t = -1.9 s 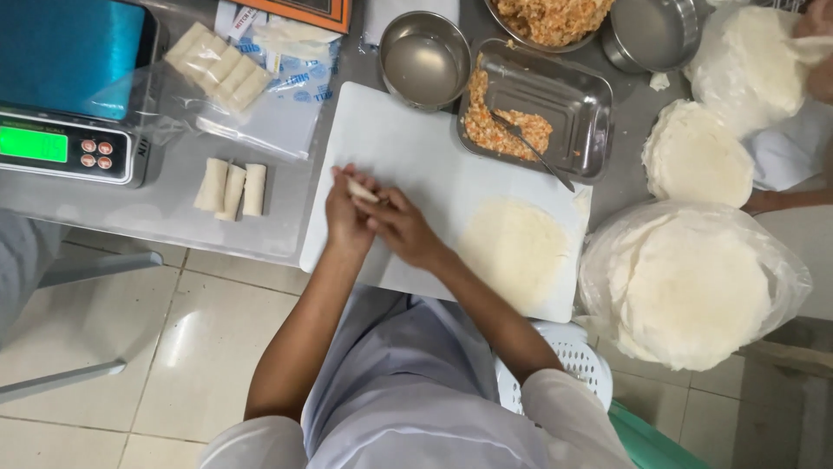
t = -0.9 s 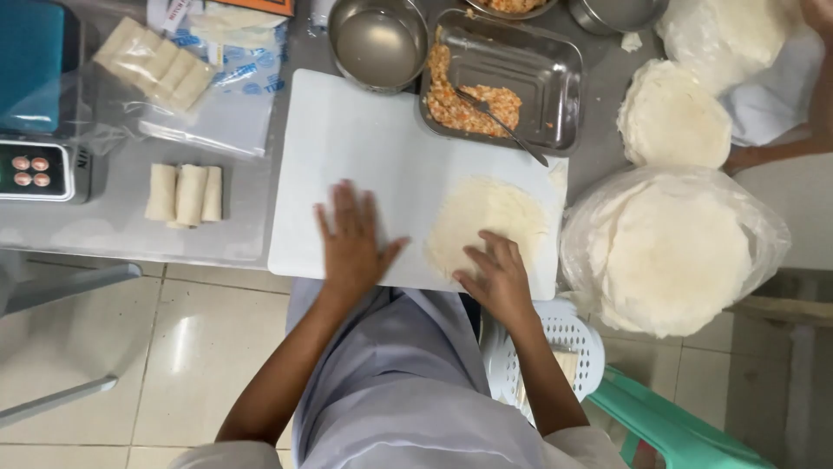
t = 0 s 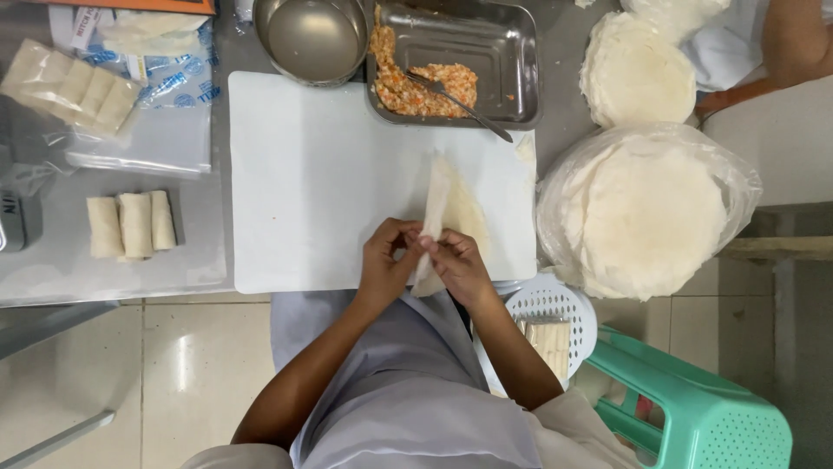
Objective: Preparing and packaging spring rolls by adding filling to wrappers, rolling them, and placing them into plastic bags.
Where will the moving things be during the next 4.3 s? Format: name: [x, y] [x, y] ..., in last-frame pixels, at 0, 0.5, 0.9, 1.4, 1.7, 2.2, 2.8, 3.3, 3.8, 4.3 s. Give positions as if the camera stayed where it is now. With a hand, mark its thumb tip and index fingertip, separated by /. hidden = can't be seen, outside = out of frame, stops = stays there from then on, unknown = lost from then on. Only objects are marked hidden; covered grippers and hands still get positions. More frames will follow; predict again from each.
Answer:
small stack of round wrappers: [449, 221] [447, 227] [442, 236] [430, 253] [414, 257] [427, 260] [435, 262] [528, 234] [465, 211] [441, 204]
left hand: [429, 238]/[424, 225] [415, 240]/[423, 240] [400, 239]/[387, 214] [386, 220]/[394, 225] [420, 235]/[405, 202] [390, 228]/[394, 221] [388, 208]/[391, 228] [430, 183]/[411, 210] [427, 220]/[424, 200] [400, 255]/[410, 248]
right hand: [424, 238]/[427, 247] [442, 225]/[435, 235] [442, 230]/[438, 244] [480, 226]/[475, 223] [449, 230]/[441, 219] [471, 221]/[475, 217] [499, 220]/[480, 217] [723, 287]/[706, 254] [562, 262]/[575, 235] [414, 261]/[409, 255]

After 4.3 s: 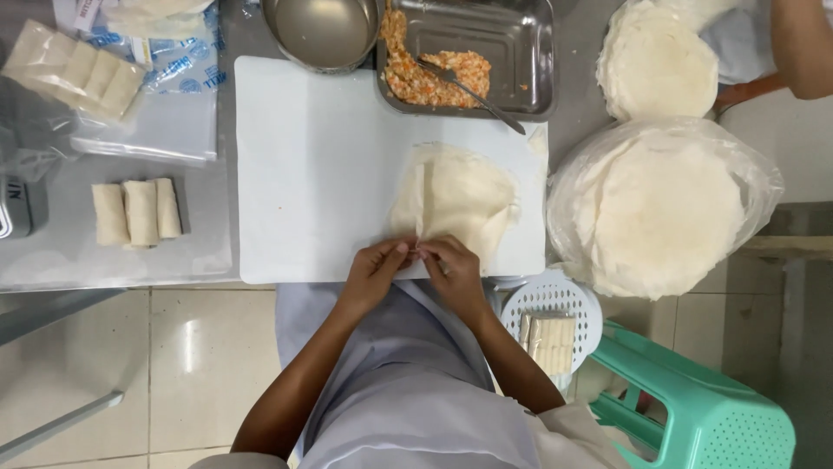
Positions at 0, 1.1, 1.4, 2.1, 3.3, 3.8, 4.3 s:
thin spring roll wrapper: hidden [428, 232] [445, 228] [456, 229] [439, 234] stops
left hand: [407, 244]/[417, 237] [410, 230]/[408, 219] [437, 216]/[442, 220] [411, 195]/[418, 196] [407, 201]/[413, 199] [401, 203]/[405, 205] [424, 218]/[426, 204]
right hand: [421, 250]/[415, 245] [453, 233]/[456, 237] [461, 222]/[459, 212] [534, 223]/[523, 219] [487, 212]/[471, 214] [462, 214]/[453, 215] [459, 215]/[459, 228]

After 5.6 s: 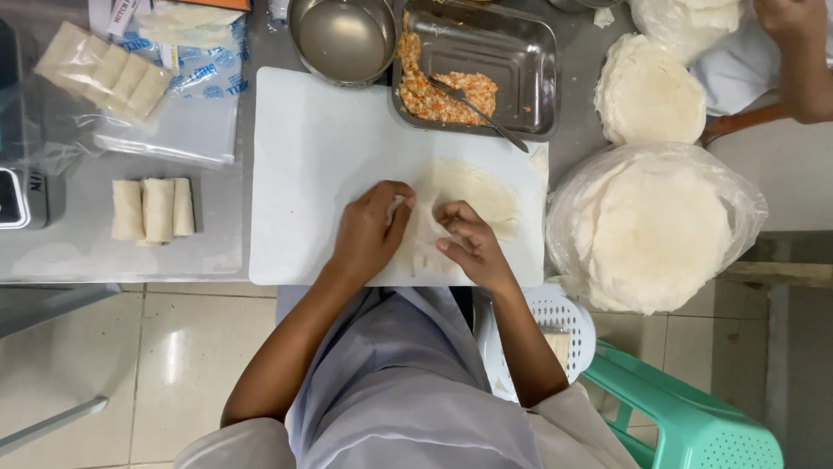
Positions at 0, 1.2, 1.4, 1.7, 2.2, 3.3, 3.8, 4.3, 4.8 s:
thin spring roll wrapper: [422, 237] [423, 233] [423, 233] [395, 225] [348, 218] [324, 201] [271, 203] [330, 239] [308, 246]
thin round wrapper with holes: hidden hidden hidden [434, 228] [452, 225] [483, 205] [444, 222] [491, 207] [491, 207]
left hand: [409, 201]/[409, 198] [396, 195]/[399, 196] [404, 201]/[405, 203] [370, 183]/[368, 181] [317, 174]/[326, 168] [295, 192]/[294, 178] [269, 201]/[274, 182] [330, 233]/[327, 234] [284, 233]/[272, 216]
right hand: [436, 235]/[441, 241] [455, 220]/[438, 220] [431, 229]/[422, 219] [439, 216]/[437, 225] [473, 207]/[472, 210] [520, 177]/[515, 166] [485, 211]/[485, 202] [378, 244]/[388, 170] [396, 200]/[394, 197]

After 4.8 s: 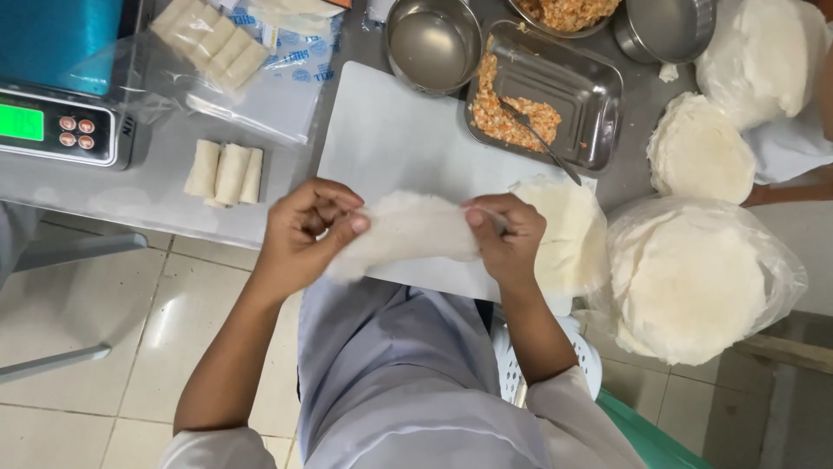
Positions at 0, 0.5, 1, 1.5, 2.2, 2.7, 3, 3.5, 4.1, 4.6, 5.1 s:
metal fork: [539, 141] [539, 141] [539, 141] [533, 129] [563, 108] [537, 115] [426, 225] [418, 229] [453, 226] [524, 151] [550, 145]
thin spring roll wrapper: [406, 231] [381, 191] [381, 191] [381, 191] [381, 191] [381, 191] [381, 191] [381, 191] [381, 191] [388, 186] [394, 176]
left hand: [363, 217]/[356, 199] [360, 191]/[358, 173] [406, 212]/[375, 163] [413, 220]/[392, 165] [416, 217]/[393, 162] [405, 238]/[381, 181] [375, 257]/[352, 211] [376, 257]/[366, 225] [375, 258]/[369, 224] [367, 259]/[364, 255] [361, 195]/[365, 189]
right hand: [469, 206]/[465, 203] [423, 109]/[435, 83] [374, 180]/[377, 143] [552, 148]/[555, 145] [584, 107]/[589, 114] [560, 130]/[557, 129] [446, 223]/[453, 224] [440, 229]/[450, 235] [467, 231]/[475, 234] [536, 165]/[540, 174] [480, 174]/[478, 163]

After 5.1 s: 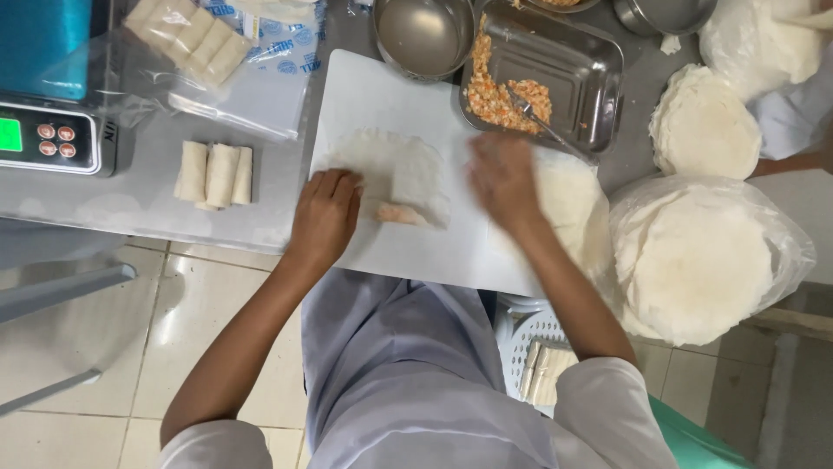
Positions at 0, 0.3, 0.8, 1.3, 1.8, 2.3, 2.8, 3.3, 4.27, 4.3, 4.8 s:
left hand: [356, 192]/[360, 185] [385, 213]/[390, 204] [349, 203]/[355, 192] [360, 219]/[367, 206] [358, 212]/[364, 207] [375, 210]/[382, 200] [390, 216]/[396, 194] [393, 217]/[401, 188] [393, 218]/[402, 186] [392, 218]/[401, 185] [401, 219]/[395, 198]
right hand: [477, 164]/[476, 153] [400, 224]/[397, 202] [428, 215]/[421, 204] [427, 220]/[417, 208] [394, 209]/[383, 200] [400, 212]/[387, 205] [411, 93]/[418, 60] [407, 188]/[410, 127] [392, 170]/[390, 113] [392, 174]/[384, 123] [394, 183]/[379, 140]

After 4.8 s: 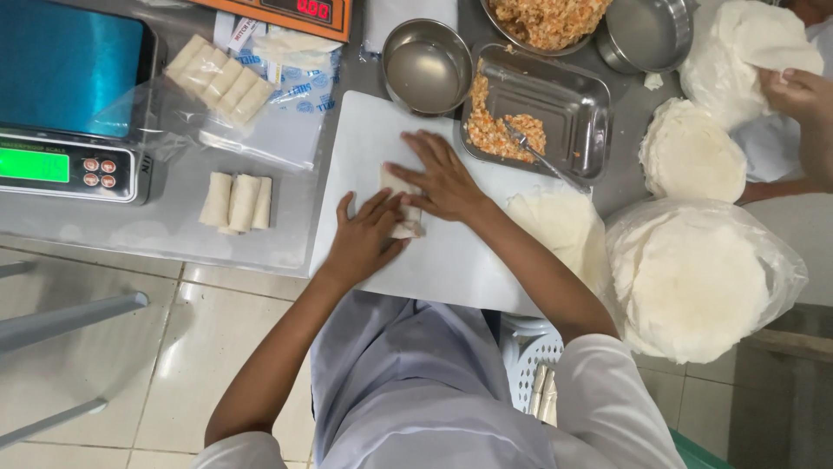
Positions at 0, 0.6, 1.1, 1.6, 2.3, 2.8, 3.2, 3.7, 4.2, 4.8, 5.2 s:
spring roll: [243, 202] [243, 202] [243, 202] [243, 202] [243, 202] [243, 202] [243, 202] [241, 203] [268, 192] [304, 221] [272, 257]
thin spring roll wrapper: [404, 202] [401, 197] [402, 189] [400, 182] [398, 173] [401, 169] [378, 181] [258, 264] [242, 244] [281, 229] [247, 264]
left hand: [407, 240]/[401, 219] [383, 218]/[388, 212] [392, 212]/[394, 205] [387, 193]/[388, 189] [383, 171]/[384, 167] [386, 173]/[387, 163] [357, 161]/[372, 159] [240, 266]/[244, 253] [243, 239]/[223, 226] [300, 226]/[277, 207] [258, 235]/[254, 217]
right hand: [400, 206]/[386, 167] [409, 221]/[404, 215] [410, 211]/[405, 209] [412, 201]/[404, 197] [411, 182]/[405, 172] [412, 176]/[401, 164] [381, 184]/[367, 159] [250, 200]/[225, 199] [274, 202]/[261, 175] [317, 234]/[306, 204] [278, 283]/[264, 237]

